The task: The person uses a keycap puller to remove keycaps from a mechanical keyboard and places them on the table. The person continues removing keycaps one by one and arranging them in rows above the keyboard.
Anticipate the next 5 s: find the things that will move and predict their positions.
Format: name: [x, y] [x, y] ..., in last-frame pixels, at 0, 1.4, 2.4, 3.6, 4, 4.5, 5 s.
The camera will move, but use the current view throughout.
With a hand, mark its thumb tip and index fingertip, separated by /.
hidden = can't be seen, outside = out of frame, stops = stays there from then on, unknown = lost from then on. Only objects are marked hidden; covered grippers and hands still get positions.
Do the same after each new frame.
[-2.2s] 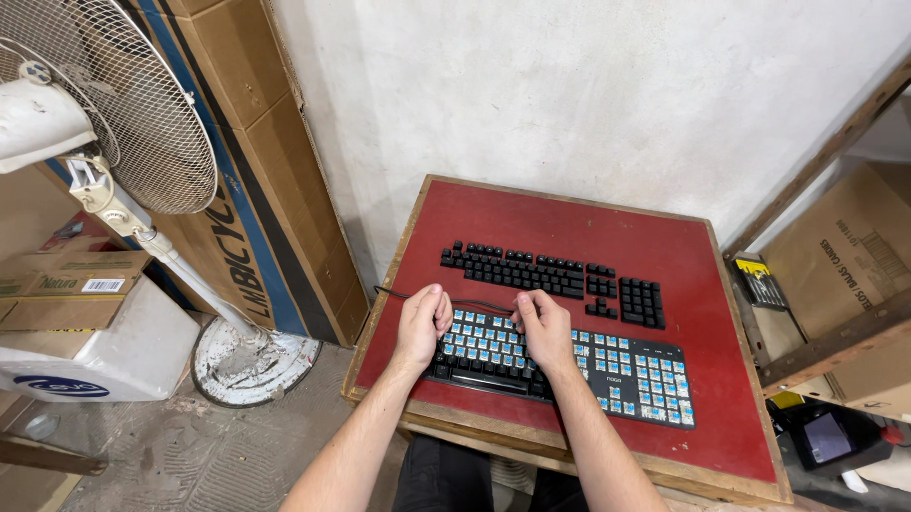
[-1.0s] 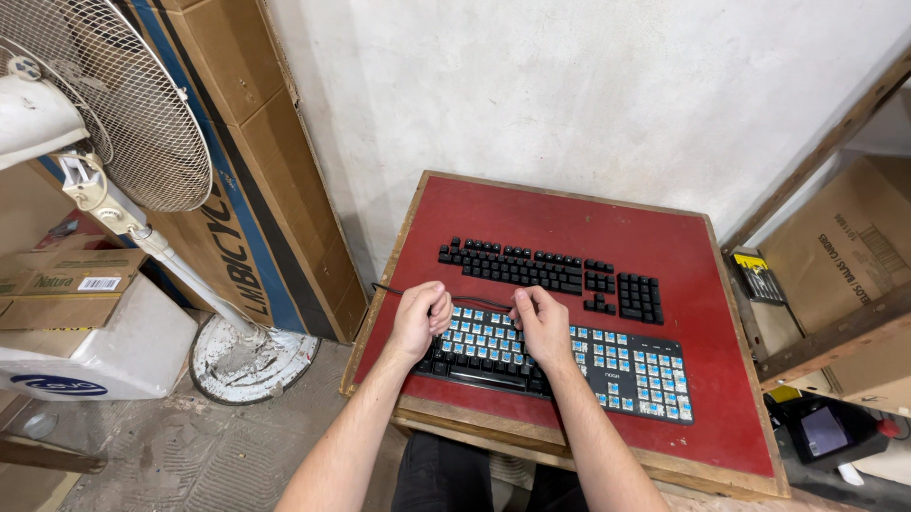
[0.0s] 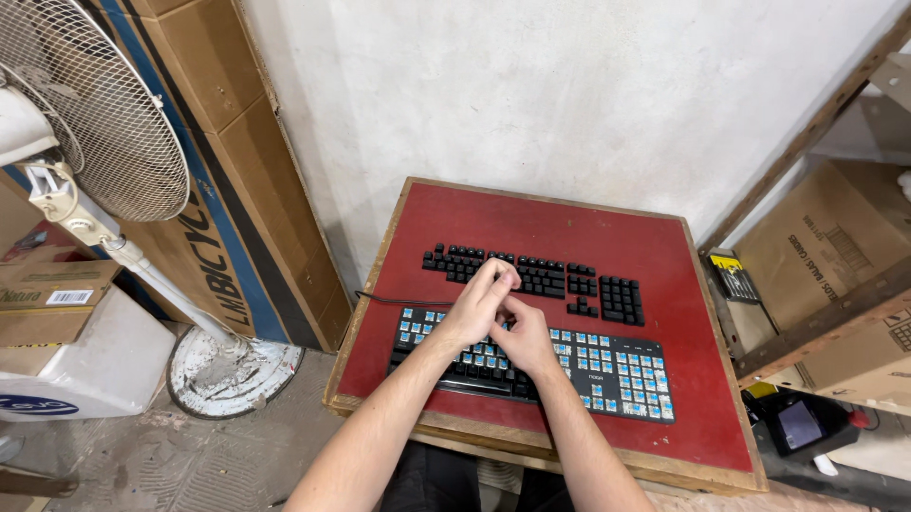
black keycap puller: [497, 280] [533, 296] stops
left hand: [508, 274]/[514, 285] [473, 316]/[478, 309] [438, 284]/[438, 275] [434, 286]/[436, 284] [434, 286]/[440, 281] stops
right hand: [477, 317]/[483, 312] [503, 297]/[503, 300] [503, 301]/[504, 308] stops

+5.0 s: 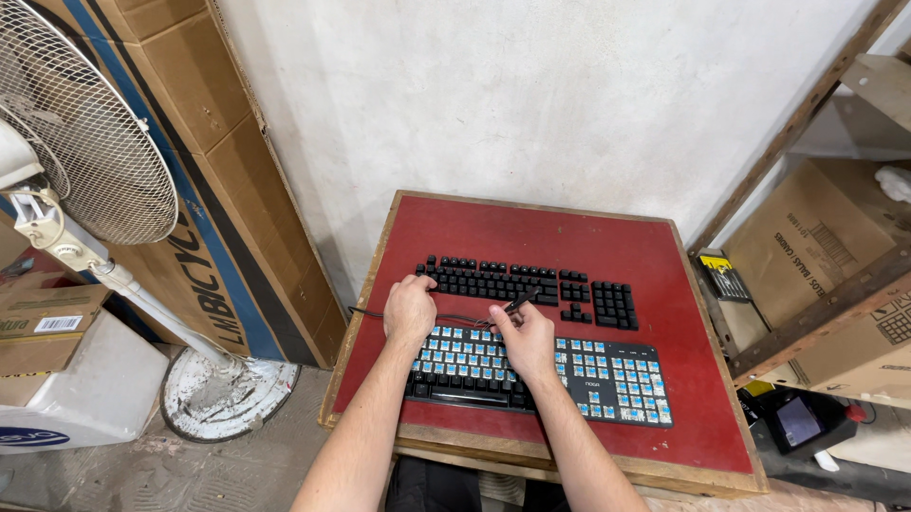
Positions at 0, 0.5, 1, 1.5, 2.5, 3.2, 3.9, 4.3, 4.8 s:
black keycap puller: [521, 300] [521, 300] [521, 300] [520, 299] [520, 299] [513, 304] [458, 290] [398, 300] [372, 322]
left hand: [426, 295]/[436, 289] [425, 295]/[434, 288] [425, 295]/[434, 287] [426, 298]/[439, 302] [427, 293]/[440, 293] [446, 291]/[445, 290] [470, 277]/[469, 276] [411, 277]/[410, 289] [385, 297]/[374, 320]

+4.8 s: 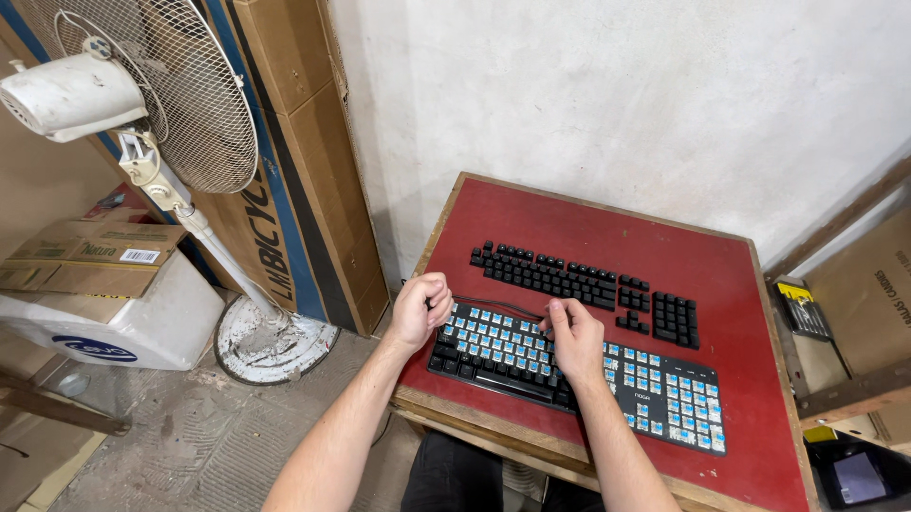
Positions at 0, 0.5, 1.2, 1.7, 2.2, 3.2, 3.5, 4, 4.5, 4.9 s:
black keycap puller: [428, 303] [427, 306] [451, 300] [470, 296] [554, 282] [580, 303] stops
medium-width black keycap: [446, 340] [446, 340] [446, 340] [476, 322] [495, 316] [528, 307] [529, 307] [512, 299] [475, 280] [474, 276]
left hand: [444, 281]/[431, 302] [439, 286]/[428, 306] [455, 297]/[443, 317] [484, 265]/[475, 288] [574, 282]/[564, 275] [532, 318]/[538, 301] [531, 316]/[535, 300] [519, 305]/[520, 292] [473, 285]/[473, 280] [469, 281]/[469, 273]
right hand: [556, 301]/[545, 312] [555, 300]/[545, 312] [557, 300]/[546, 312] [547, 303]/[541, 310] [529, 320]/[533, 317] [553, 301]/[548, 306] stops

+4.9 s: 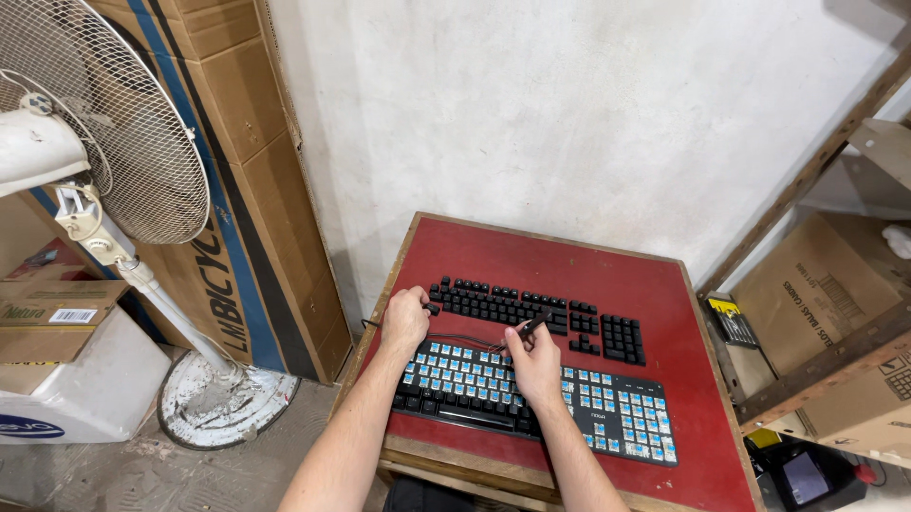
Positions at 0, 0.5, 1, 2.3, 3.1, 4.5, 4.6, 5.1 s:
black keycap puller: [532, 324] [529, 325] [529, 326] [536, 330] [637, 386] [608, 403] [601, 402] [582, 402]
left hand: [428, 314]/[427, 306] [428, 311]/[431, 307] [428, 310]/[431, 307] [498, 352]/[500, 348] [516, 369]/[508, 355] [538, 373]/[535, 367] stops
right hand: [510, 330]/[513, 332] [509, 330]/[512, 332] [509, 330]/[512, 333] [519, 327]/[515, 334] [623, 373]/[609, 378] [594, 396]/[591, 399] [588, 396]/[586, 398] [569, 398]/[573, 398]

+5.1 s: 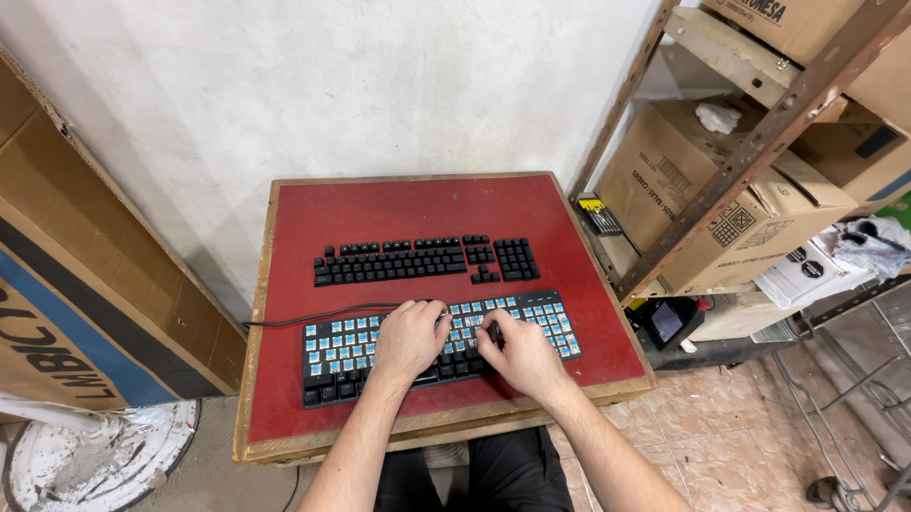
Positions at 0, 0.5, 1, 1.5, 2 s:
black keycap puller: [494, 333] [485, 334] [500, 328] [498, 329] [500, 307]
long black keycap: [474, 353] [474, 353] [474, 353] [474, 353] [463, 323]
left hand: [447, 318]/[444, 313] [446, 318]/[443, 314] [446, 318]/[442, 314] [447, 321]/[442, 316] [461, 336]/[459, 309]
right hand: [481, 334]/[485, 332] [473, 343]/[479, 334] [485, 342]/[493, 332] [483, 339]/[492, 329] [485, 313]/[490, 302]

